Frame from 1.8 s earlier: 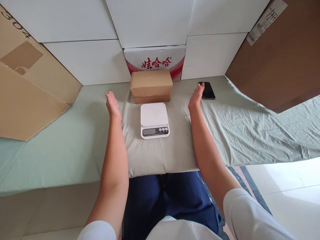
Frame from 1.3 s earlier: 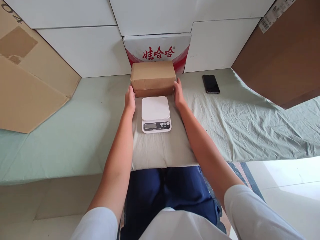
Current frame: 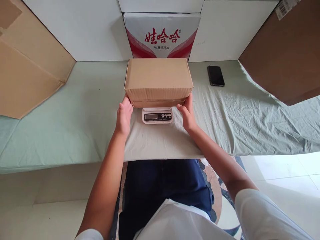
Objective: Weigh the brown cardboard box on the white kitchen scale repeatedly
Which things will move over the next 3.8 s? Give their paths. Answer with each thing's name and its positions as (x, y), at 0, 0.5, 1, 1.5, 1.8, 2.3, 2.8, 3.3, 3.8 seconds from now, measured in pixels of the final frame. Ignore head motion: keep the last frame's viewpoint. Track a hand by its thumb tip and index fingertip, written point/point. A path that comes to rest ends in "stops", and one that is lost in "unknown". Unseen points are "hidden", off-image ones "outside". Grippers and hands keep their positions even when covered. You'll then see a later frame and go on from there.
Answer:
small brown cardboard box: (158, 82) (158, 83) (158, 82) (158, 63) (157, 58) (156, 67) (156, 68) (153, 63) (159, 83)
left hand: (119, 103)/(135, 90) (110, 103)/(118, 85) (120, 105)/(128, 88) (124, 85)/(134, 73) (128, 67)/(136, 66) (114, 70)/(123, 68) (128, 71)/(136, 69) (119, 84)/(129, 74) (127, 108)/(135, 92)
right hand: (178, 106)/(182, 87) (201, 97)/(205, 80) (192, 97)/(191, 83) (183, 81)/(182, 69) (178, 68)/(178, 62) (188, 68)/(188, 63) unknown

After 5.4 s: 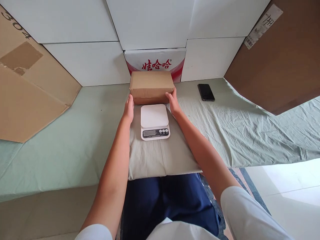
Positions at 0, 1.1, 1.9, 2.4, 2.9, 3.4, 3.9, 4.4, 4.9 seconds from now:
small brown cardboard box: (152, 87) (150, 80) (155, 105) (154, 105) (154, 105) (155, 104) (156, 99) (151, 87) (150, 88)
right hand: (167, 91)/(170, 81) (168, 100)/(170, 89) (174, 123)/(175, 109) (175, 121)/(174, 108) (186, 116)/(178, 102) (183, 112)/(177, 101) (182, 109)/(179, 96) (171, 86)/(169, 83) (179, 86)/(173, 83)

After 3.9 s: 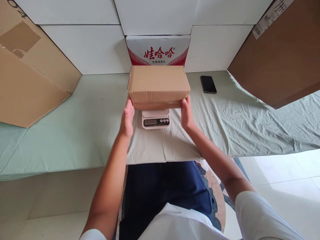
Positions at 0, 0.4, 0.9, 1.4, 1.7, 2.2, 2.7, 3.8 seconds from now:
small brown cardboard box: (158, 87) (153, 76) (151, 77) (152, 78) (153, 65) (155, 92) stops
left hand: (121, 107)/(134, 91) (127, 80)/(134, 77) (115, 81)/(124, 77) (125, 81)/(131, 78) (115, 76)/(128, 68) (113, 118)/(134, 100) (117, 113)/(133, 98) (115, 113)/(131, 99)
right hand: (183, 98)/(181, 85) (174, 75)/(171, 72) (181, 76)/(175, 73) (175, 76)/(167, 76) (184, 69)/(171, 65) (185, 99)/(173, 92) (185, 100)/(173, 92) (191, 96)/(176, 89)

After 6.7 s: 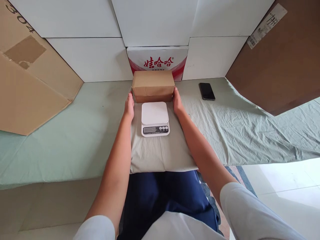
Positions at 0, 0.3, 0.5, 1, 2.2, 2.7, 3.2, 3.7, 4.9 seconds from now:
small brown cardboard box: (154, 86) (153, 86) (153, 86) (150, 79) (154, 101) stops
left hand: (127, 91)/(132, 89) (129, 91)/(137, 88) (131, 92)/(138, 88) (123, 93)/(130, 86) (125, 125)/(132, 108) (125, 124)/(133, 109) (116, 120)/(121, 106) (117, 118)/(123, 104) (119, 117)/(128, 105)

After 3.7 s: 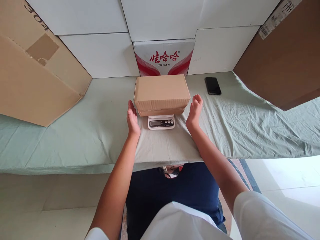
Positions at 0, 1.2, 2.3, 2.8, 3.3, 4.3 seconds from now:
small brown cardboard box: (162, 95) (161, 95) (159, 76) (159, 80) (158, 80) (160, 94)
left hand: (126, 111)/(130, 98) (128, 110)/(135, 99) (142, 81)/(144, 81) (132, 83)/(130, 80) (138, 83)/(143, 81) (134, 116)/(140, 103)
right hand: (195, 102)/(196, 95) (190, 100)/(187, 97) (176, 78)/(177, 70) (183, 78)/(184, 74) (176, 81)/(172, 78) (181, 106)/(182, 91)

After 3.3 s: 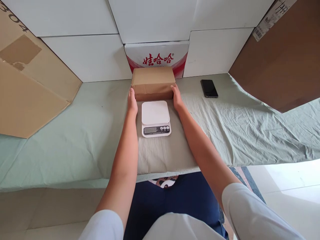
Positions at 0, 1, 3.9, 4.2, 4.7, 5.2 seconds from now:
small brown cardboard box: (153, 83) (155, 100) (153, 84) (152, 83) (155, 99) (155, 100)
left hand: (131, 87)/(137, 85) (125, 125)/(133, 110) (122, 87)/(130, 87) (127, 87)/(136, 86) (120, 122)/(132, 106) (124, 123)/(134, 108)
right hand: (171, 85)/(168, 81) (177, 113)/(177, 96) (173, 84)/(167, 81) (171, 82)/(167, 78) (185, 108)/(179, 95) (184, 106)/(178, 95)

